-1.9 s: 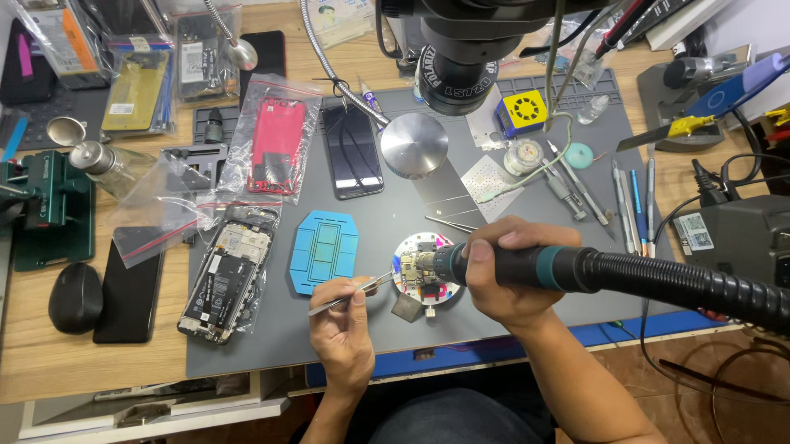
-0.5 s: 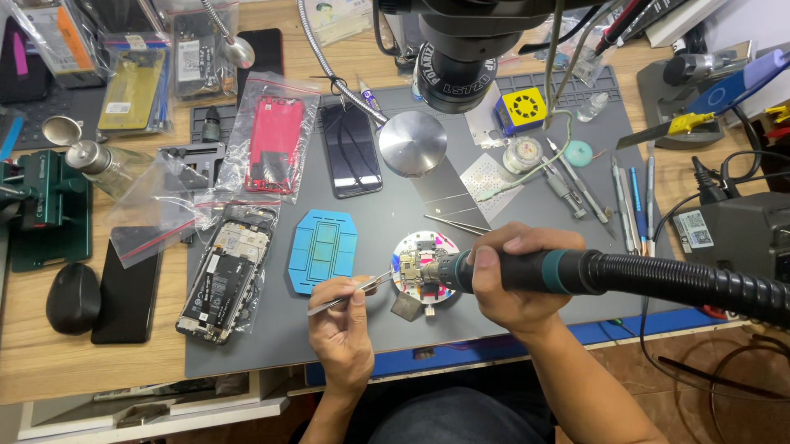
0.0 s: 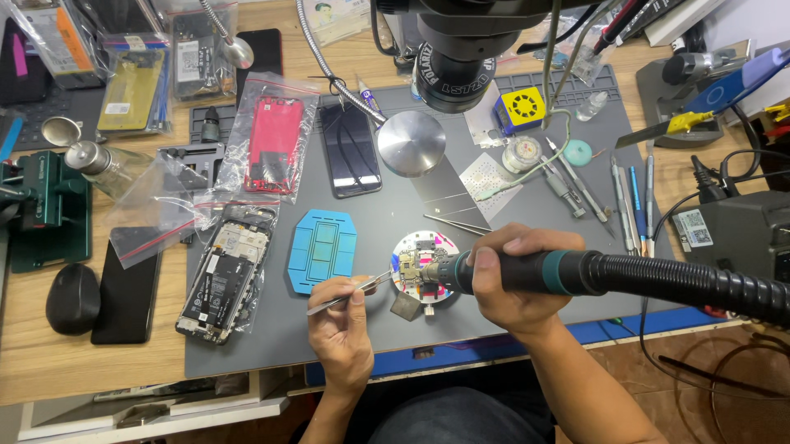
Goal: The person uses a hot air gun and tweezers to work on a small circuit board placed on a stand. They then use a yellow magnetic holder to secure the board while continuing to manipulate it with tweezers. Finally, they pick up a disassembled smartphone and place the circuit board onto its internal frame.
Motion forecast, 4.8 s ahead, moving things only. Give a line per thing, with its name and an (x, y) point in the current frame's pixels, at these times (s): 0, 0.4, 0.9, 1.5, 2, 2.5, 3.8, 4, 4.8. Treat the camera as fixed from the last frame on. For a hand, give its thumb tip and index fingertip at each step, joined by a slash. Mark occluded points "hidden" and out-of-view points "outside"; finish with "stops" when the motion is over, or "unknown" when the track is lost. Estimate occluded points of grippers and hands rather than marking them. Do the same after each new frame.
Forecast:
black and teal hot air gun: (523, 271) (515, 277) (520, 277) (523, 272) (511, 265) (514, 278) (515, 275) (507, 281) (513, 268)
right hand: (482, 250)/(522, 244) (473, 256)/(513, 250) (479, 256)/(519, 250) (482, 249)/(520, 245) (471, 244)/(511, 239) (475, 257)/(512, 251) (474, 254)/(514, 247) (465, 262)/(504, 254) (475, 247)/(515, 240)

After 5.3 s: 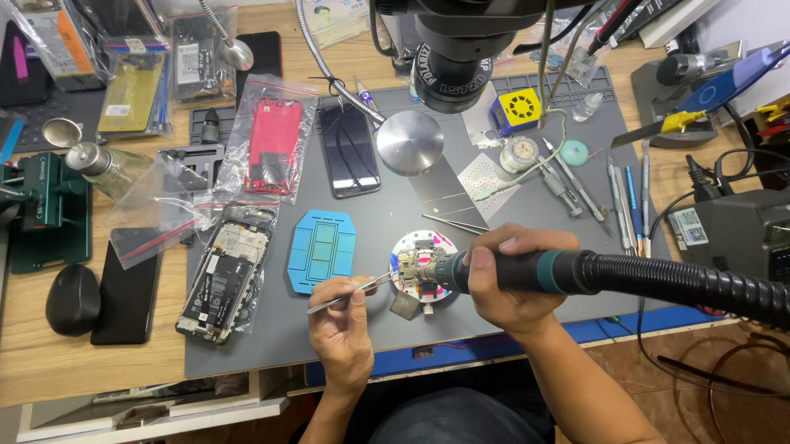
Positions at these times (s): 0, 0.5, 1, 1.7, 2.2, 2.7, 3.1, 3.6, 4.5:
black and teal hot air gun: (517, 271) (522, 275) (522, 276) (521, 273) (521, 273) (531, 273) (537, 275) (551, 281) (613, 292)
left hand: (356, 295)/(350, 289) (356, 297)/(351, 290) (360, 298)/(354, 293) (359, 297)/(354, 292) (359, 298)/(354, 293) (362, 298)/(357, 294) (363, 300)/(358, 295) (366, 298)/(359, 294) (374, 296)/(367, 291)
right hand: (477, 249)/(518, 244) (480, 252)/(520, 248) (479, 253)/(520, 249) (479, 251)/(520, 247) (479, 251)/(519, 246) (490, 249)/(529, 244) (495, 250)/(535, 248) (507, 254)/(548, 253) (581, 259)/(626, 267)

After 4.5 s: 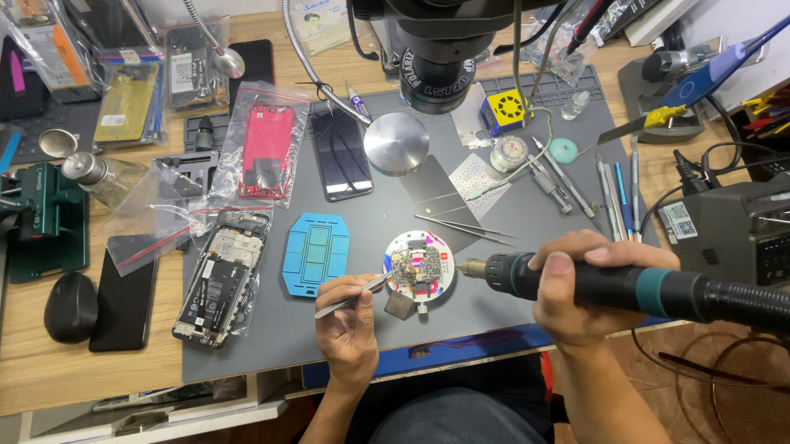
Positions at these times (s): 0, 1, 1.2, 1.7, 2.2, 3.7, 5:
black and teal hot air gun: (595, 284) (663, 302) (679, 304) (724, 298) outside hidden hidden
curved metal tweezers: (355, 295) (355, 297) (358, 294) (352, 292) (305, 288) (336, 322) (471, 311)
small metal shield with yellow tape: (399, 263) (398, 263) (400, 260) (413, 255) stops
left hand: (365, 296)/(358, 291) (368, 297)/(361, 292) (371, 294)/(364, 290) (365, 290)/(360, 285) (310, 288)/(301, 283) (348, 321)/(337, 310) (327, 278)/(324, 257)
right hand: (564, 252)/(607, 258) (659, 268)/(715, 280) (681, 271)/(732, 283) (773, 273)/(738, 289) outside (593, 233)/(606, 221) (450, 296)/(445, 280)

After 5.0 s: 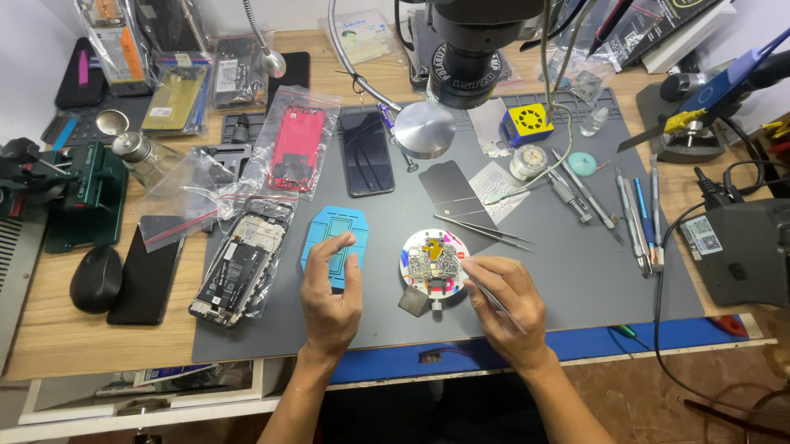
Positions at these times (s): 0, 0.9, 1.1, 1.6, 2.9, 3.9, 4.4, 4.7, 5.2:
curved metal tweezers: (491, 297) (471, 265) (467, 263) (465, 264) (467, 264) (483, 218) (527, 246) (519, 268) (496, 269)
small metal shield with yellow tape: (433, 249) (433, 249) (433, 249) (434, 249) (434, 249) (424, 193) stops
left hand: (350, 259)/(348, 237) (351, 257)/(349, 235) (351, 256)/(350, 236) (353, 256)/(350, 235) (352, 257)/(351, 236) (354, 256)/(355, 238) (365, 258)/(374, 244) (378, 264)/(392, 247) (383, 265)/(398, 244)
right hand: (470, 283)/(467, 265) (461, 280)/(464, 268) (461, 282)/(463, 269) (459, 279)/(460, 268) (462, 278)/(461, 260) (478, 241)/(479, 224) (512, 243)/(499, 231) (489, 260)/(483, 247) (458, 299)/(468, 256)

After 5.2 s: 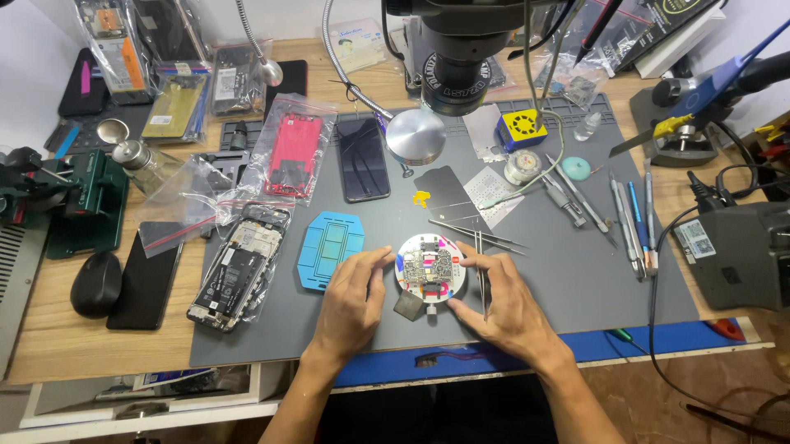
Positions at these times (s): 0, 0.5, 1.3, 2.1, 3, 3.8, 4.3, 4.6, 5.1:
curved metal tweezers: (480, 274) (483, 266) (481, 265) (480, 261) (520, 227) stops
yellow and blue cube with fan grille: (521, 130) (521, 130) (521, 130) (521, 130) (521, 130) (521, 130) (512, 120) (499, 113) (401, 256)
left hand: (376, 270)/(391, 249) (375, 277)/(384, 247) (375, 277)/(380, 244) (380, 275)/(383, 241) (355, 269)/(354, 241) (364, 259)/(365, 235) (364, 260)/(363, 235) (363, 258)/(362, 233) (410, 291)/(368, 243)
right hand: (452, 303)/(461, 261) (449, 303)/(467, 266) (454, 302)/(470, 264) (455, 297)/(460, 263) (513, 227)/(520, 205) (436, 189)/(430, 175) (504, 123)/(527, 106) (485, 128)/(508, 97) (394, 254)/(378, 235)

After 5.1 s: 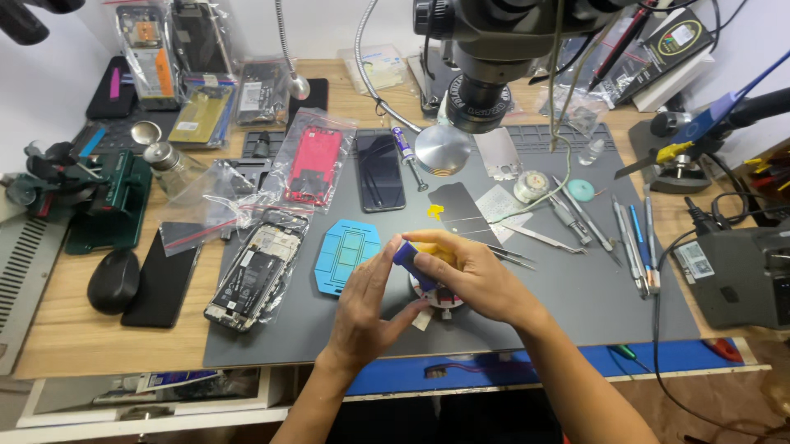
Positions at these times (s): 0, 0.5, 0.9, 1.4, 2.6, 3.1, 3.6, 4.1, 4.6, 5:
yellow and blue cube with fan grille: (423, 260) (395, 261) (412, 256) (470, 245) (441, 259) stops
left hand: (426, 298)/(391, 248) (406, 283)/(371, 245) (417, 290)/(386, 242) (399, 276)/(390, 240) (423, 293)/(411, 247) (423, 294)/(416, 251) (423, 293)/(414, 251) (423, 294)/(413, 250) (421, 293)/(414, 251) (428, 295)/(417, 244)
right hand: (417, 258)/(399, 242) (408, 262)/(377, 239) (416, 282)/(405, 230) (469, 275)/(473, 223) (450, 290)/(435, 233) stops

